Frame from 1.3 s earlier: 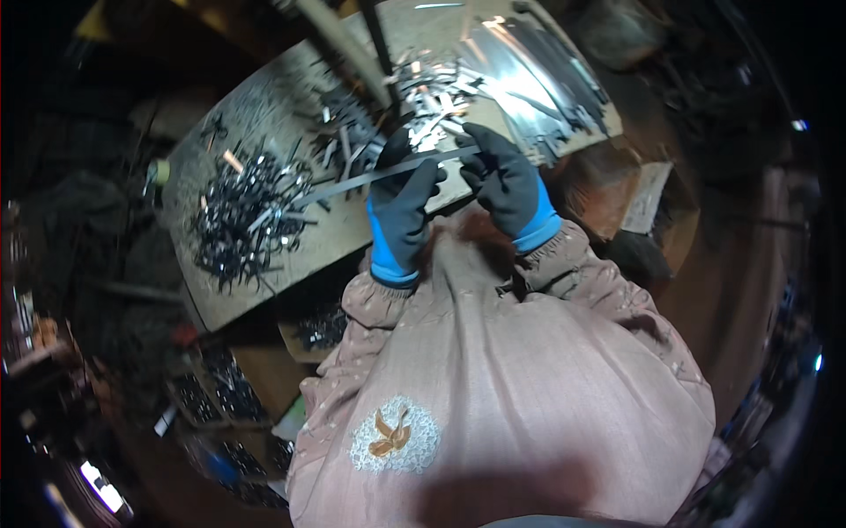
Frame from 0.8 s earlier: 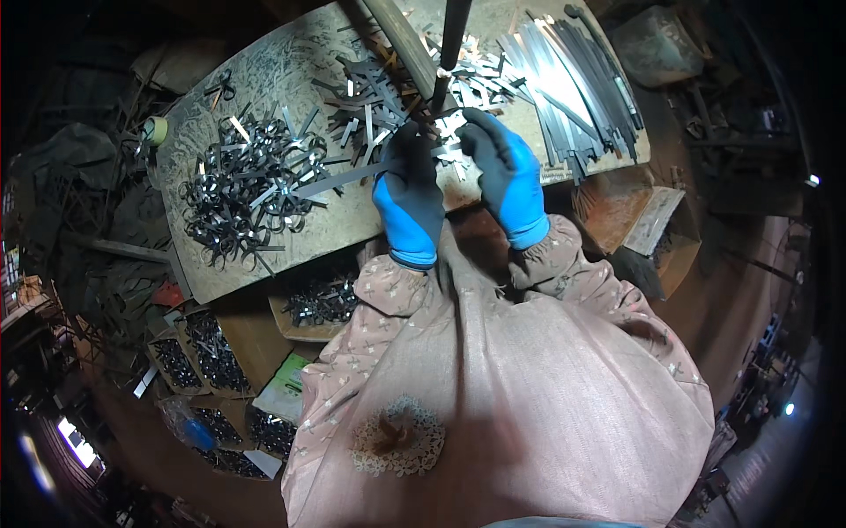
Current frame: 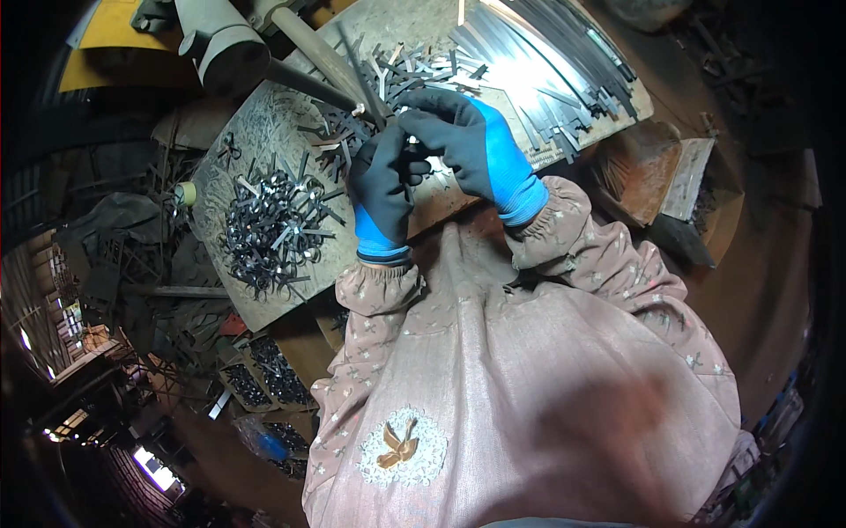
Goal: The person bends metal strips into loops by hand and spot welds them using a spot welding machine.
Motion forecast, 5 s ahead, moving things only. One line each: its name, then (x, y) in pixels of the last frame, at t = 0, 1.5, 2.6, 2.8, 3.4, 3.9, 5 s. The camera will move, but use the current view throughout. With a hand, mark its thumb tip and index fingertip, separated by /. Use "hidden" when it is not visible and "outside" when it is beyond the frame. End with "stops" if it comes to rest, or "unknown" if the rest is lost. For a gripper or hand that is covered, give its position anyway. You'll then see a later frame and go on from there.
long flat metal strip: (374, 106) (370, 98) (412, 154) (412, 145) (411, 148) (411, 151) (364, 118)
left hand: (410, 155)/(408, 122) (382, 155)/(391, 142) (438, 171)/(410, 171) (433, 168)/(405, 172) (420, 179)/(411, 179) (387, 147)/(374, 133) (349, 108)/(343, 78)
right hand: (410, 116)/(404, 103) (402, 125)/(373, 116) (441, 138)/(404, 123) (434, 127)/(395, 109) (431, 130)/(402, 110) (415, 116)/(406, 96) (405, 121)/(383, 116)

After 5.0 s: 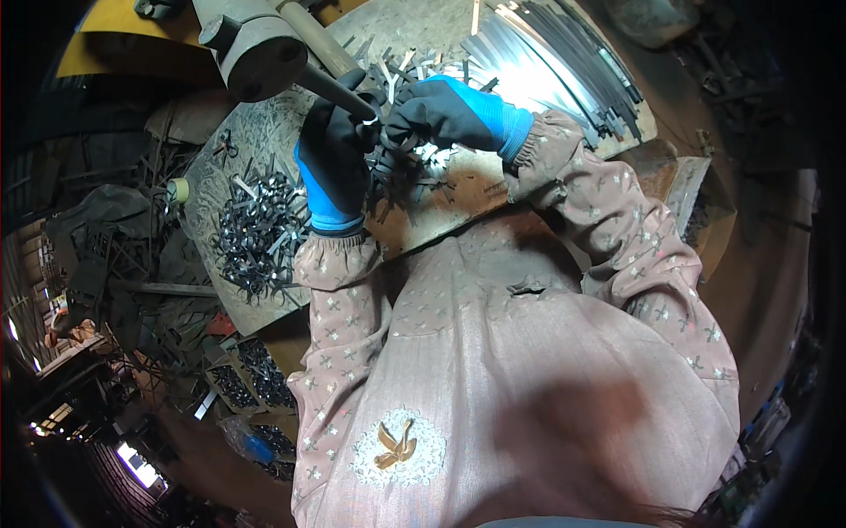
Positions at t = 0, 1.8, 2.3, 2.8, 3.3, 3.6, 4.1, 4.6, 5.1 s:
long flat metal strip: (377, 127) (407, 225) (432, 190) (431, 173) (434, 180) (431, 176) (424, 159) (386, 138) (375, 124)
short flat metal strip: hidden hidden (453, 277) (443, 243) (445, 254) (442, 253) (438, 239) (413, 197) (397, 175)
left hand: (362, 116)/(358, 83) (387, 274)/(378, 240) (409, 244)/(404, 193) (401, 236)/(406, 191) (396, 240)/(401, 188) (393, 241)/(394, 183) (391, 222)/(406, 182) (371, 175)/(368, 139) (346, 135)/(357, 118)
right hand: (418, 133)/(395, 126) (453, 158)/(435, 142) (469, 262)/(437, 254) (442, 222)/(428, 210) (445, 232)/(435, 219) (446, 231)/(434, 220) (442, 223)/(428, 210) (411, 182)/(402, 183) (408, 172)/(389, 161)

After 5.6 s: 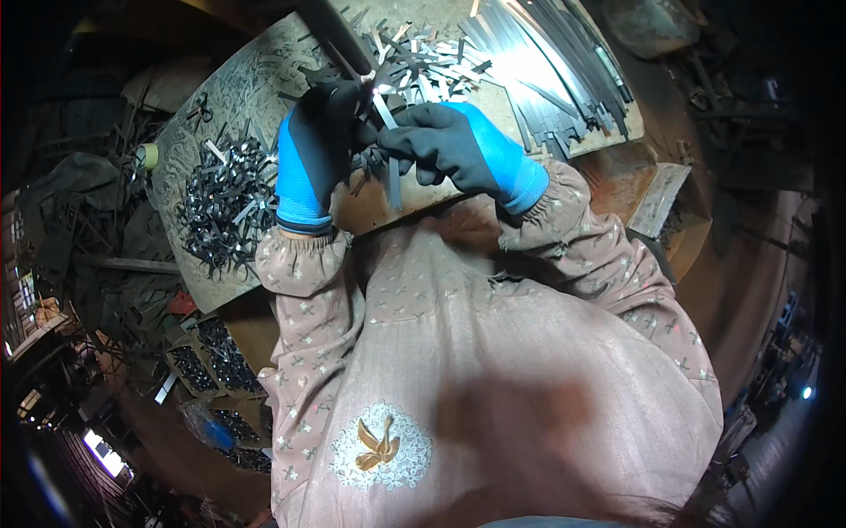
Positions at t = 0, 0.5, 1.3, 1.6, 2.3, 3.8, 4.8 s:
long flat metal strip: (366, 90) (391, 146) (427, 175) (411, 159) (403, 143) (416, 224) (419, 224)
short flat metal strip: (393, 154) (406, 181) (400, 188) (394, 201) (393, 170) (421, 252) (418, 253)
left hand: (347, 114)/(358, 93) (387, 160)/(385, 141) (392, 172)/(398, 167) (374, 166)/(368, 153) (374, 139)/(372, 136) (398, 232)/(390, 223) (397, 237)/(391, 236)
right hand: (399, 141)/(378, 138) (425, 168)/(417, 158) (453, 182)/(412, 153) (432, 213)/(391, 189) (420, 185)/(400, 171) (433, 248)/(421, 250) (440, 244)/(424, 250)

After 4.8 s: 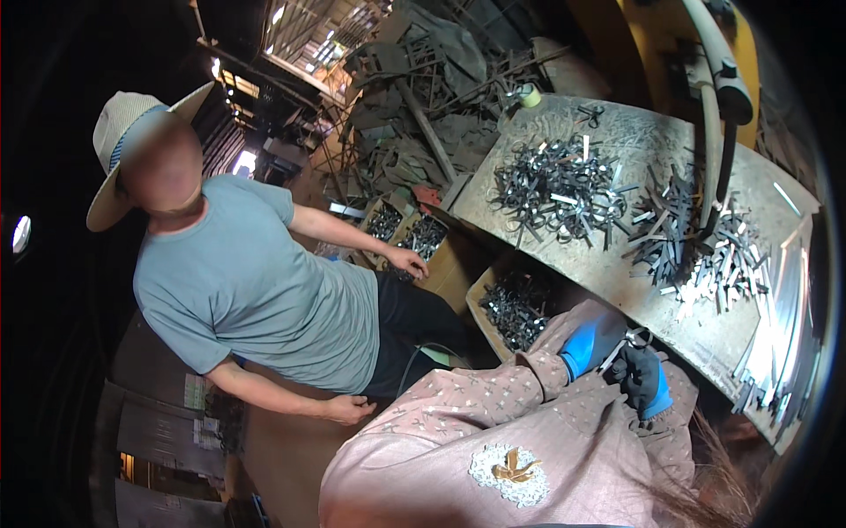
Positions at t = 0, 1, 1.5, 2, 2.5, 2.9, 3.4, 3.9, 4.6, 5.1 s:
right hand: (629, 367)/(618, 358) (627, 349)/(621, 355) (626, 362)/(619, 360) (627, 360)/(623, 361) (626, 362)/(624, 362) (625, 361)/(620, 359) (626, 361)/(619, 358) (628, 365)/(618, 355) (627, 357)/(626, 359) (626, 364)/(622, 361)

